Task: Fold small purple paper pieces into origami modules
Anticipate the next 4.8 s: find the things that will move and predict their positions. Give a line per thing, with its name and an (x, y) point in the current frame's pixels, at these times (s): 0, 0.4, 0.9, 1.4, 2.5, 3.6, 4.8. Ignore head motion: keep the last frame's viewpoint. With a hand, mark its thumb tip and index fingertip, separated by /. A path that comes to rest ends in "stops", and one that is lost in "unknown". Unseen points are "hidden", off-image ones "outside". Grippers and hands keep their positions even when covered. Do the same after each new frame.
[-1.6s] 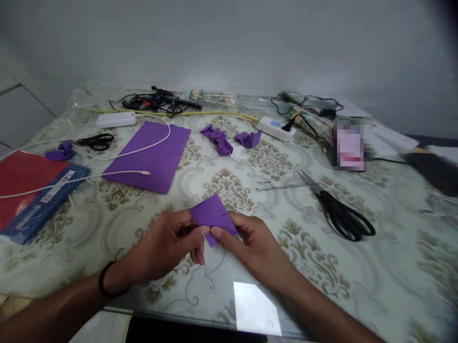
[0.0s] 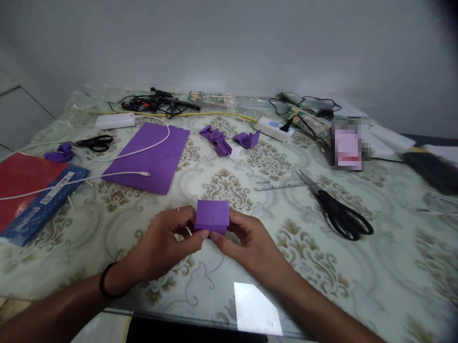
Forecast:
small folded purple paper strip: (213, 216) (213, 222) (213, 222) (215, 221) (214, 222) (211, 225) (221, 220)
left hand: (206, 233)/(201, 241) (203, 238)/(200, 244) (203, 235)/(205, 242) (207, 234)/(198, 240) (205, 235)/(202, 244) (202, 243)/(212, 243) (197, 238)/(199, 237)
right hand: (208, 234)/(211, 237) (210, 238)/(221, 243) (206, 236)/(212, 242) (207, 234)/(214, 241) (219, 238)/(223, 242) (215, 244)/(213, 245) (216, 234)/(210, 235)

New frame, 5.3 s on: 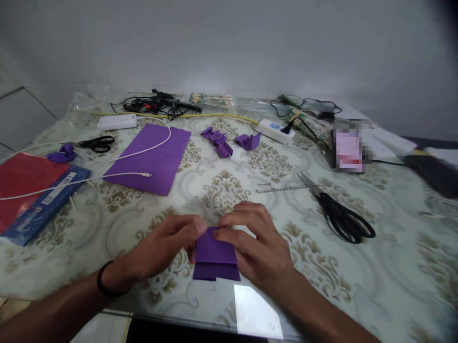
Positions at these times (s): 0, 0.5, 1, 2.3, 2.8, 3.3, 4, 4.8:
small folded purple paper strip: (216, 253) (214, 247) (213, 239) (211, 247) (214, 246) (213, 228) (206, 223) (215, 234)
left hand: (204, 223)/(200, 248) (205, 234)/(204, 242) (207, 233)/(208, 233) (206, 236)/(208, 244) (202, 240)/(203, 246) (207, 229)/(211, 221) (201, 221)/(195, 227) (207, 236)/(204, 246)
right hand: (226, 233)/(213, 239) (214, 229)/(221, 243) (217, 228)/(218, 235) (221, 238)/(227, 243) (221, 240)/(225, 246) (222, 223)/(222, 229) (217, 232)/(218, 235) (216, 232)/(217, 239)

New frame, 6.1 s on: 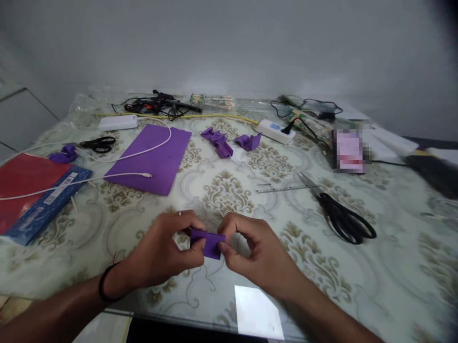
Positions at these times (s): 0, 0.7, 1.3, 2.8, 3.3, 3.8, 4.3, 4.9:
small folded purple paper strip: (209, 243) (223, 231) (219, 234) (206, 230) (206, 231) stops
left hand: (199, 242)/(204, 242) (192, 220)/(194, 219) (203, 231)/(216, 234) (204, 232)/(204, 211) (202, 231)/(208, 227) (201, 230)/(209, 229) (203, 232)/(212, 222) (202, 236)/(212, 223)
right hand: (221, 246)/(228, 252) (234, 228)/(246, 236) (224, 235)/(215, 226) (229, 221)/(223, 230) (213, 236)/(211, 223) (216, 231)/(212, 229) (217, 236)/(209, 218) (220, 243)/(214, 221)

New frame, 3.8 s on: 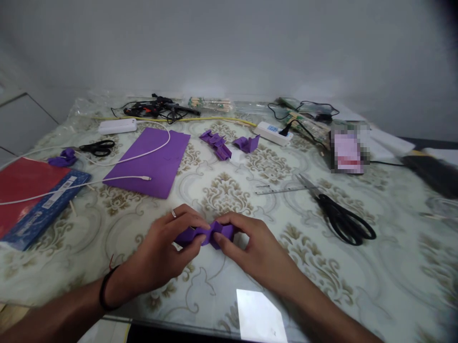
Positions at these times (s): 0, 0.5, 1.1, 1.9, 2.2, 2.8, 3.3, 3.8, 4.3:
small folded purple paper strip: (207, 234) (208, 233) (209, 235) (207, 228) (199, 224) (206, 247) (212, 239) (202, 225) (222, 243)
left hand: (200, 233)/(208, 231) (201, 235)/(211, 225) (201, 239)/(211, 226) (193, 223)/(197, 209) (191, 221)/(193, 202) (201, 236)/(198, 198) (194, 225)/(190, 204) (197, 226)/(190, 198) (196, 223)/(201, 234)
right hand: (215, 233)/(211, 232) (216, 239)/(208, 221) (219, 246)/(213, 224) (221, 230)/(214, 221) (219, 240)/(207, 230) (215, 250)/(208, 249) (222, 245)/(218, 250) (215, 242)/(212, 245) (234, 228)/(225, 240)

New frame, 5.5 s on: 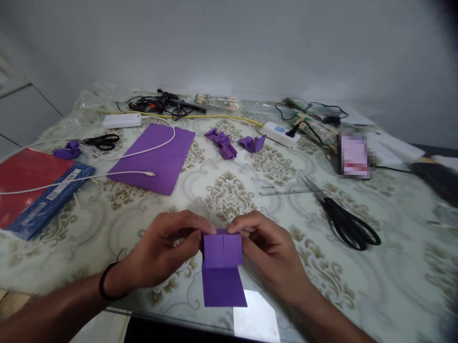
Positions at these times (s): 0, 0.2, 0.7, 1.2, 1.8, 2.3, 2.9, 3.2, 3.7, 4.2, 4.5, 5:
small folded purple paper strip: (223, 264) (222, 262) (213, 246) (207, 252) (223, 212) (223, 217) (220, 226) (219, 221) (216, 239) (218, 254) (223, 244) (217, 238)
left hand: (205, 232)/(215, 237) (204, 241)/(216, 250) (215, 237)/(215, 241) (211, 235)/(211, 245) (199, 216)/(201, 242) (210, 231)/(206, 247) (211, 240)/(219, 223) (206, 237)/(220, 219) (202, 228)/(211, 224) (207, 230)/(216, 234) (211, 245)/(220, 239) (214, 242)/(207, 245)
right hand: (230, 232)/(228, 236) (237, 235)/(230, 248) (222, 240)/(222, 229) (217, 233)/(218, 245) (236, 233)/(227, 233) (227, 222)/(237, 217) (231, 228)/(232, 216) (226, 234)/(222, 232) (238, 228)/(237, 219) (234, 229)/(224, 235) (230, 234)/(224, 236) (220, 234)/(223, 237)

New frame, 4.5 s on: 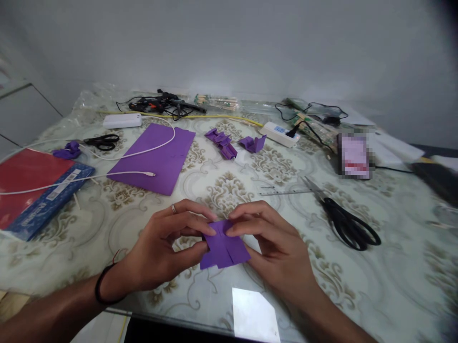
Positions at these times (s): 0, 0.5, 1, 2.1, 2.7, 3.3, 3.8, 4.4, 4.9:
small folded purple paper strip: (223, 245) (218, 239) (214, 247) (212, 238) (213, 226) (210, 236) (210, 252) (212, 257) (205, 235)
left hand: (211, 245)/(221, 239) (215, 242)/(208, 246) (212, 234)/(198, 250) unknown
right hand: (231, 234)/(225, 236) (220, 235)/(223, 238) (219, 231)/(221, 242) (226, 225)/(219, 222) (219, 237)/(223, 246) (216, 240)/(218, 240) (217, 238)/(218, 250) (213, 236)/(219, 251) (208, 266)/(208, 215)

